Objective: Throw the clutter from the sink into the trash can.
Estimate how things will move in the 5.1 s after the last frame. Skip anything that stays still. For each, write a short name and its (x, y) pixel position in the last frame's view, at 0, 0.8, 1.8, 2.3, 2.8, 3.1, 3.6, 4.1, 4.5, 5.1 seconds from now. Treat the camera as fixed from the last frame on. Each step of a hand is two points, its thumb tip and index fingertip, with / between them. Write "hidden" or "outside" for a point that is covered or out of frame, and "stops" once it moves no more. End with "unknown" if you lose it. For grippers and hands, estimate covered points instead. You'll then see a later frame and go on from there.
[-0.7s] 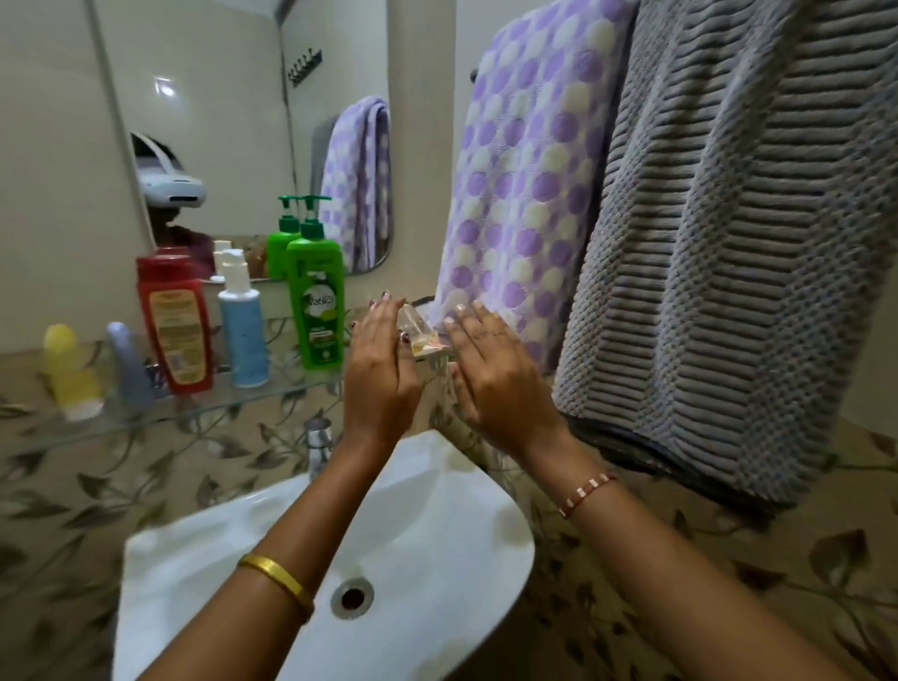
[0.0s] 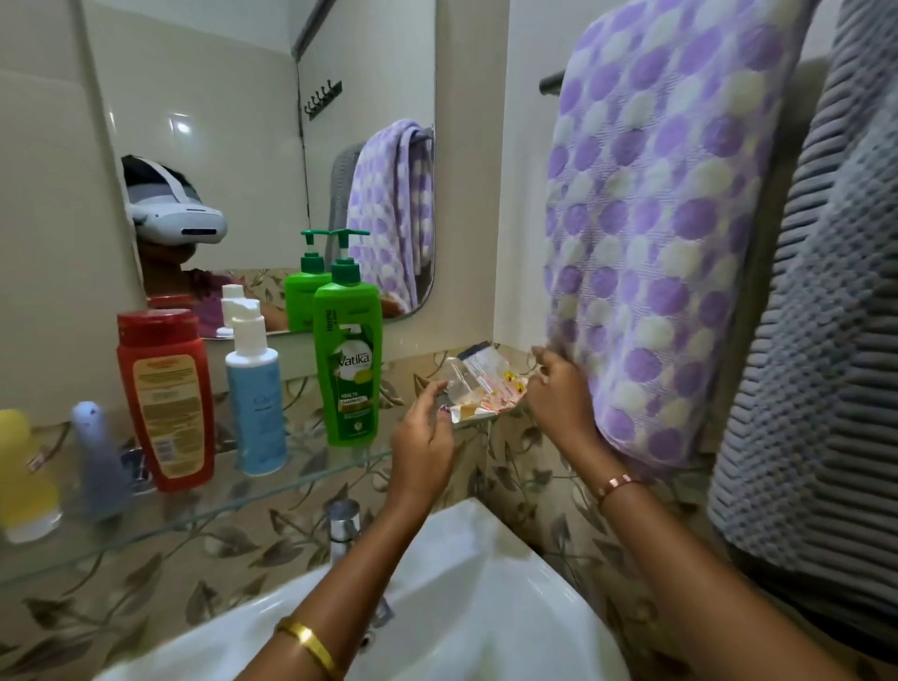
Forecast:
clear plastic wrappers: (480, 376) (471, 373) (462, 360) (458, 359) (453, 354) (458, 364) (433, 439) (343, 653) outside hidden
orange soap carton: (494, 404) (494, 404) (494, 404) (494, 404) (483, 403) (493, 396) (491, 478) (457, 628) outside hidden
left hand: (444, 404)/(441, 372) (460, 359)/(456, 370) (447, 344)/(447, 356) (439, 363)/(426, 360) (426, 361)/(407, 350) (429, 372)/(409, 360) (392, 463)/(378, 447) outside unknown
right hand: (540, 375)/(532, 346) (479, 386)/(491, 368) (472, 371)/(458, 367) (498, 373)/(479, 366) (497, 416)/(490, 391) (488, 406)/(484, 396) (498, 493)/(490, 481) (472, 612)/(463, 604) outside unknown

